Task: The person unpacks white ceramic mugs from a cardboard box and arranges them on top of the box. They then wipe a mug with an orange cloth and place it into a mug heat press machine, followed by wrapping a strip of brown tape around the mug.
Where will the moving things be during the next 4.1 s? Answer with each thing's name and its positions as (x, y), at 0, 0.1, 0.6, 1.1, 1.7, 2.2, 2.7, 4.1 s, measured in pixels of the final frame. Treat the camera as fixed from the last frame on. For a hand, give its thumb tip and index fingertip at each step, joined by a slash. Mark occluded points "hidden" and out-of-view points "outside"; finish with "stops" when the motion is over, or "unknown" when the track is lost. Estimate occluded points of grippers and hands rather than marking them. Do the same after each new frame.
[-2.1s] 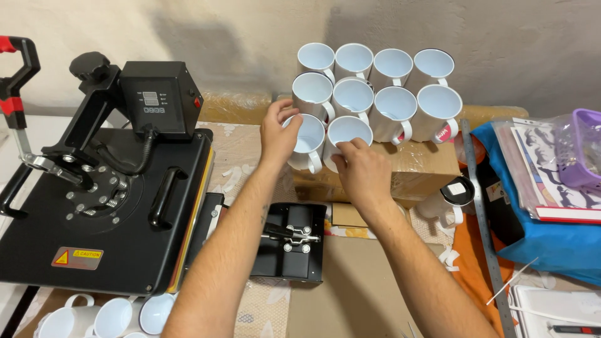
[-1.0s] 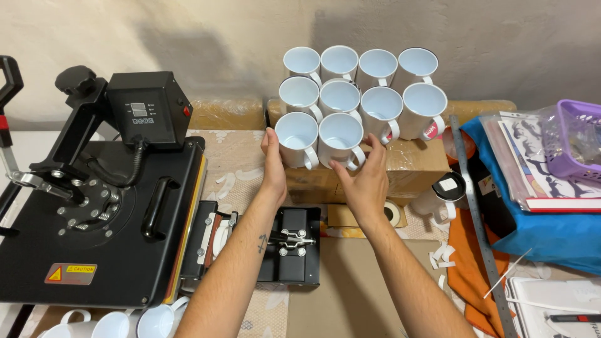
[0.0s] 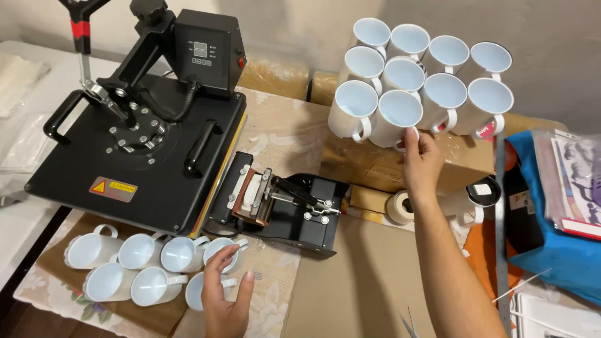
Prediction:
white ceramic mug: (200, 292) (200, 292) (200, 292) (200, 292) (212, 296) (467, 155) (448, 134) (447, 134)
white ceramic mug: (446, 56) (446, 56) (446, 56) (446, 56) (446, 56) (446, 56) (446, 56) (467, 58)
left hand: (247, 273)/(233, 247) (254, 268)/(243, 242) (271, 263)/(263, 239) (143, 315)/(128, 305) (198, 304)/(188, 287) (325, 226)/(318, 204) (438, 80)/(453, 60) (438, 62)/(452, 65)
right hand: (411, 128)/(403, 141) (411, 131)/(401, 149) (408, 131)/(401, 143) (254, 301)/(248, 289) (234, 305)/(239, 303) (487, 187)/(481, 185) (465, 160)/(461, 158) (461, 160)/(460, 155)

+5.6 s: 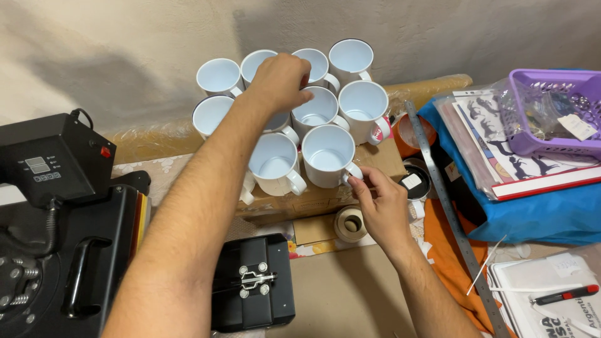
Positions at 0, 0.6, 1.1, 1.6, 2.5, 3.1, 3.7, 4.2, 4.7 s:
white ceramic mug: outside outside outside outside outside outside outside outside (327, 304)
white ceramic mug: (362, 109) (362, 109) (362, 109) (362, 109) (357, 99) stops
left hand: (307, 93)/(301, 86) (313, 111)/(303, 90) (327, 76)/(324, 61) (325, 71)/(323, 50) (342, 66)/(342, 66) (339, 87)/(337, 63) (151, 308)/(147, 251) outside unknown
right hand: (354, 178)/(351, 175) (380, 132)/(408, 112) (356, 48)/(382, 35) (345, 78)/(350, 33) (365, 114)/(366, 109) (317, 172)/(328, 154) (318, 312)/(320, 299) outside outside/(333, 331)

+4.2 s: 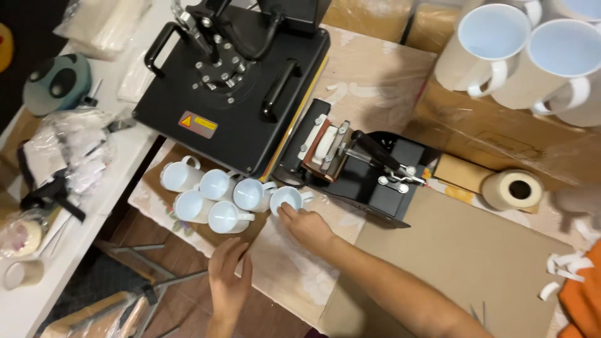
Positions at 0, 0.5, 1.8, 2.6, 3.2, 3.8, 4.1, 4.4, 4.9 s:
white ceramic mug: (482, 47) (482, 47) (472, 44) (457, 48) stops
white ceramic mug: (286, 201) (532, 241) outside outside stops
right hand: (302, 230)/(284, 217) (484, 269)/(483, 260) outside outside (431, 266)/(441, 240) (233, 219)/(233, 194) (225, 212)/(226, 189) (254, 221)/(254, 206) (330, 260)/(334, 252)

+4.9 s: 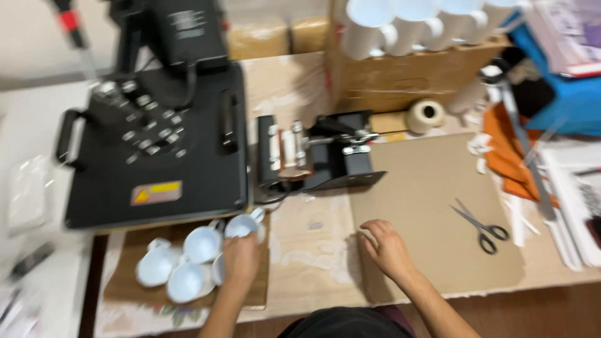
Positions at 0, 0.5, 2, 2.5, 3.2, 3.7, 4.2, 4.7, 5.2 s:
bunch of white paper scraps: (480, 145) (480, 145) (480, 145) (480, 145) (480, 145) (480, 145) (480, 145) (472, 146) (470, 158)
left hand: (255, 247)/(254, 246) (291, 185)/(273, 173) (280, 127)/(275, 147) (293, 155)/(269, 149) (294, 183)/(294, 182) (313, 197)/(314, 194) (387, 230)/(389, 229) (431, 237)/(431, 238) (457, 170)/(452, 172)
right hand: (364, 237)/(362, 229) (393, 168)/(391, 161) (366, 154)/(364, 153) (376, 155)/(380, 147) (306, 137)/(321, 138) (313, 134)/(322, 130) (496, 149)/(501, 145) (473, 142)/(482, 134) (479, 156)/(478, 152)

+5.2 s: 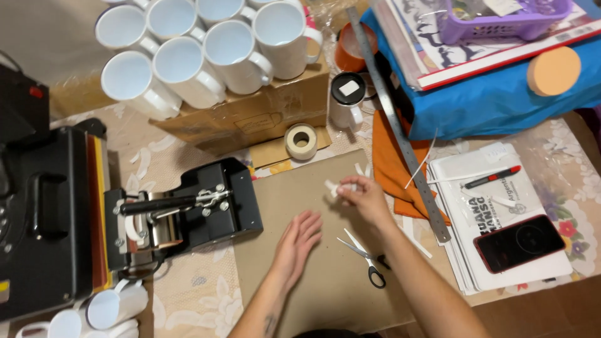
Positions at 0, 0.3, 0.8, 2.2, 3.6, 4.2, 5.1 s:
bunch of white paper scraps: (338, 189) (327, 207) (317, 215) (300, 229) (316, 223) (312, 227) (314, 231)
small white paper strip: (368, 189) (368, 189) (368, 189) (368, 189) (368, 189) (365, 191) (324, 210)
left hand: (297, 219)/(308, 214) (319, 201)/(329, 193) (307, 210)/(323, 206) (297, 220)/(306, 222) (304, 205)/(325, 212) (305, 210)/(317, 217) (313, 205)/(320, 217)
right hand: (339, 190)/(342, 182) (333, 208)/(334, 201) (328, 216)/(332, 205) (355, 181)/(370, 170) (328, 212)/(326, 199) (362, 190)/(366, 188) (325, 207)/(324, 202)

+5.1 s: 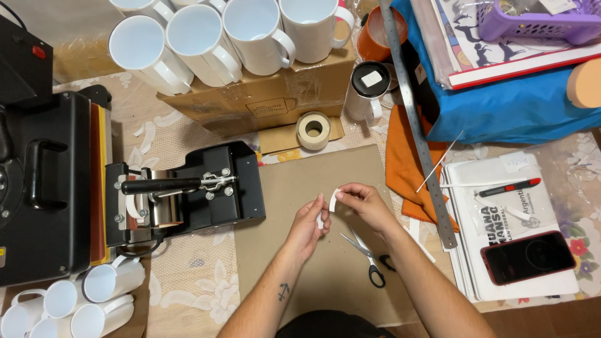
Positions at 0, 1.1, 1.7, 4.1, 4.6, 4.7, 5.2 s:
roll of masking tape: (313, 131) (307, 130) (310, 131) (171, 83) stops
bunch of white paper scraps: (320, 220) (286, 219) (287, 227) hidden hidden hidden (205, 234)
curled white paper scraps: (145, 135) (145, 135) (145, 135) (135, 119) (146, 128) (149, 129) (109, 131)
left hand: (322, 194)/(328, 206) (299, 215)/(296, 221) (300, 221)/(295, 229) unknown
right hand: (334, 197)/(333, 192) (313, 126)/(316, 124) (321, 127)/(324, 123) (158, 139)/(154, 128) (166, 142)/(165, 136) (170, 140)/(169, 135) (136, 146)/(145, 143)

